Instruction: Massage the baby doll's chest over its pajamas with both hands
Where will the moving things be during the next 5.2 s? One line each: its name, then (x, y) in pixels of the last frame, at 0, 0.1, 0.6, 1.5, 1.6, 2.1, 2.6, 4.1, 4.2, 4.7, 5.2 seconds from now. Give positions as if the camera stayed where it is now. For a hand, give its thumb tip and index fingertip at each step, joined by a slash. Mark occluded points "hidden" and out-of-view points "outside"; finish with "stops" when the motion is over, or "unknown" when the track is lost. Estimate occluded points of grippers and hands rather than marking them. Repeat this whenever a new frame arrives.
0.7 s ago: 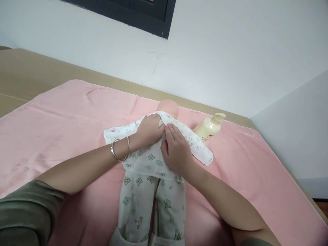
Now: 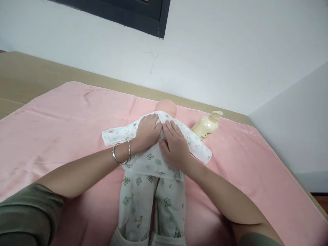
left hand: (158, 121)/(160, 124) (159, 121)/(161, 122) (159, 121)/(161, 119) (165, 131)/(165, 122) (167, 134)/(166, 122) (162, 128)/(165, 123) (159, 123)/(162, 120) (159, 122)/(161, 121) (159, 123)/(162, 121) (161, 125)/(164, 121) (159, 127)/(161, 118)
right hand: (161, 137)/(162, 122) (165, 132)/(164, 119) (165, 130)/(165, 117) (169, 127)/(167, 116) (169, 126)/(168, 115) (167, 128)/(165, 117) (163, 136)/(162, 124) (164, 140)/(163, 125) (164, 137)/(163, 123) (163, 140)/(164, 124) (166, 130)/(166, 118)

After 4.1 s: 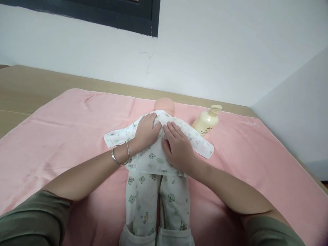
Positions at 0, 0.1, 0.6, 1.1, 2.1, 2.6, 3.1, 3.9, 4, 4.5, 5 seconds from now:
left hand: (158, 121)/(160, 120) (159, 122)/(161, 120) (160, 124)/(163, 119) (158, 126)/(160, 117) (159, 129)/(162, 119) (157, 122)/(158, 117) (158, 127)/(163, 120) (158, 126)/(160, 127) (160, 131)/(162, 134) (158, 127)/(160, 127) (157, 121)/(159, 124)
right hand: (164, 138)/(162, 124) (164, 135)/(162, 121) (163, 139)/(163, 123) (166, 128)/(165, 117) (166, 128)/(164, 116) (163, 135)/(160, 122) (163, 136)/(163, 124) (165, 129)/(166, 116) (166, 126)/(168, 113) (164, 132)/(166, 118) (163, 137)/(160, 124)

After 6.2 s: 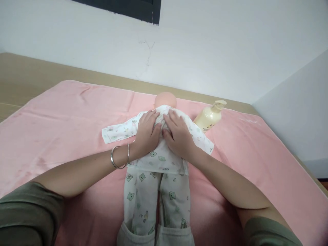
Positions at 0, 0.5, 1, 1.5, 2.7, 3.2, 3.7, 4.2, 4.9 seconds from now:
left hand: (158, 122)/(161, 114) (159, 124)/(162, 115) (172, 111)/(175, 103) (212, 82)/(218, 88) (166, 88)/(201, 107) unknown
right hand: (166, 128)/(164, 112) (166, 128)/(161, 113) (214, 105)/(212, 82) (211, 96)/(203, 103) (145, 187)/(144, 154) unknown

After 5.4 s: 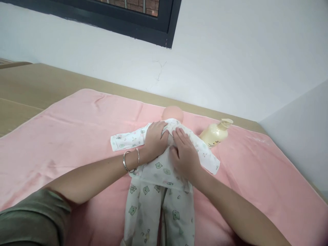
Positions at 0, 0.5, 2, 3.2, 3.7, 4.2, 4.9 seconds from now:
left hand: (165, 130)/(168, 125) (165, 131)/(169, 126) (166, 131)/(169, 127) (167, 132)/(167, 135) (167, 131)/(170, 130) (169, 133)/(169, 125) (167, 129)/(166, 122)
right hand: (173, 145)/(173, 130) (169, 148)/(169, 134) (172, 148)/(174, 134) (172, 144)/(172, 131) (171, 145)/(172, 132) (174, 136)/(177, 123) (173, 136)/(176, 124)

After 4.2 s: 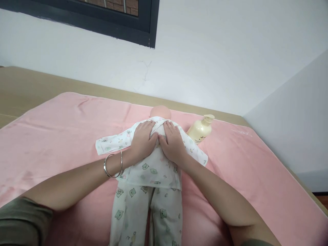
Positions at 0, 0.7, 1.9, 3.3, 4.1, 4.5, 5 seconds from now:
left hand: (155, 132)/(156, 124) (154, 128)/(153, 122) (154, 130)/(159, 128) (154, 133)/(156, 135) (157, 135)/(159, 134) (154, 133)/(158, 128) (155, 133)/(158, 124)
right hand: (161, 135)/(164, 122) (160, 135)/(163, 122) (155, 145)/(158, 130) (160, 140)/(160, 128) (161, 139)/(164, 124) (158, 145)/(157, 131) (162, 136)/(161, 123)

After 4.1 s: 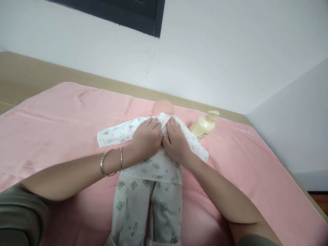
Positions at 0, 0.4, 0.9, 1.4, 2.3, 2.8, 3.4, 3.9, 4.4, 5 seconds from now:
left hand: (160, 129)/(161, 129) (156, 128)/(160, 122) (158, 128)/(160, 119) (157, 127)/(160, 119) (157, 128)/(160, 120) (158, 128)/(161, 120) (159, 130)/(164, 123) (157, 125)/(157, 125) (171, 126)/(175, 117) (180, 66)/(190, 73)
right hand: (164, 134)/(166, 119) (160, 139)/(160, 125) (164, 131)/(164, 118) (165, 133)/(160, 119) (164, 132)/(159, 119) (163, 133)/(158, 121) (166, 129)/(170, 117) (161, 134)/(162, 120) (209, 109)/(221, 86) (157, 133)/(160, 118)

